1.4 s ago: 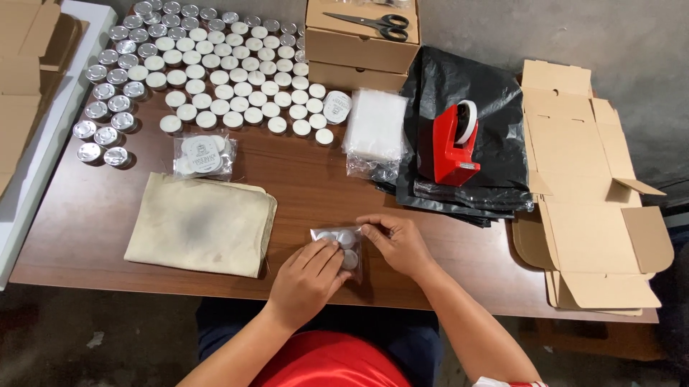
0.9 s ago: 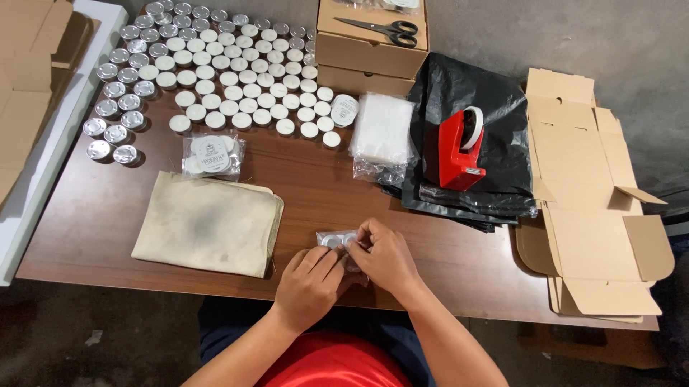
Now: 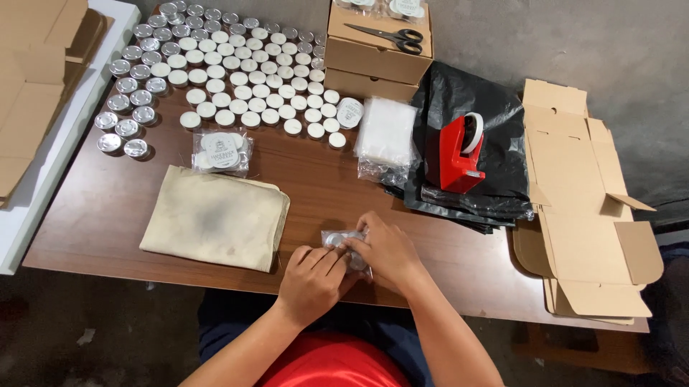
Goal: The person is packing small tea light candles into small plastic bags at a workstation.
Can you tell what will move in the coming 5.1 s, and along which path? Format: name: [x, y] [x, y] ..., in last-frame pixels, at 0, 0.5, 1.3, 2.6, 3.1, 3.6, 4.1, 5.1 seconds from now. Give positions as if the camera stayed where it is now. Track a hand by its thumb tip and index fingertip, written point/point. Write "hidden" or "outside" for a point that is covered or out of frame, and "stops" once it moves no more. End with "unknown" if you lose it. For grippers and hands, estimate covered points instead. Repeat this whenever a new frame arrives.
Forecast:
small clear plastic bag of tea light candles: [347, 253] [349, 256] [352, 231] [351, 246] [318, 205] [219, 145] [226, 138] [223, 137]
left hand: [361, 270]/[345, 258] [353, 277]/[350, 262] [354, 273]/[336, 260] [342, 259]/[323, 222] [304, 204]/[302, 202] [203, 149]/[184, 135] [253, 153]/[192, 114] [249, 151]/[195, 115]
right hand: [347, 240]/[362, 233] [375, 239]/[373, 216] [361, 232]/[355, 219] [355, 269]/[355, 229] [354, 264]/[376, 215] [339, 269]/[355, 226] stops

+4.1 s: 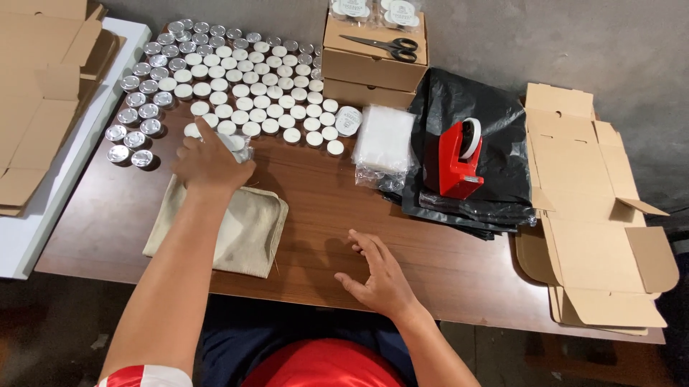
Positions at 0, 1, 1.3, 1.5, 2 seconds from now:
small clear plastic bag of tea light candles: [229, 147] [225, 147] [216, 152] stops
left hand: [255, 161]/[197, 125] [250, 160]/[199, 126] [258, 211]/[243, 184] [260, 238]/[230, 201] [278, 243]/[262, 210]

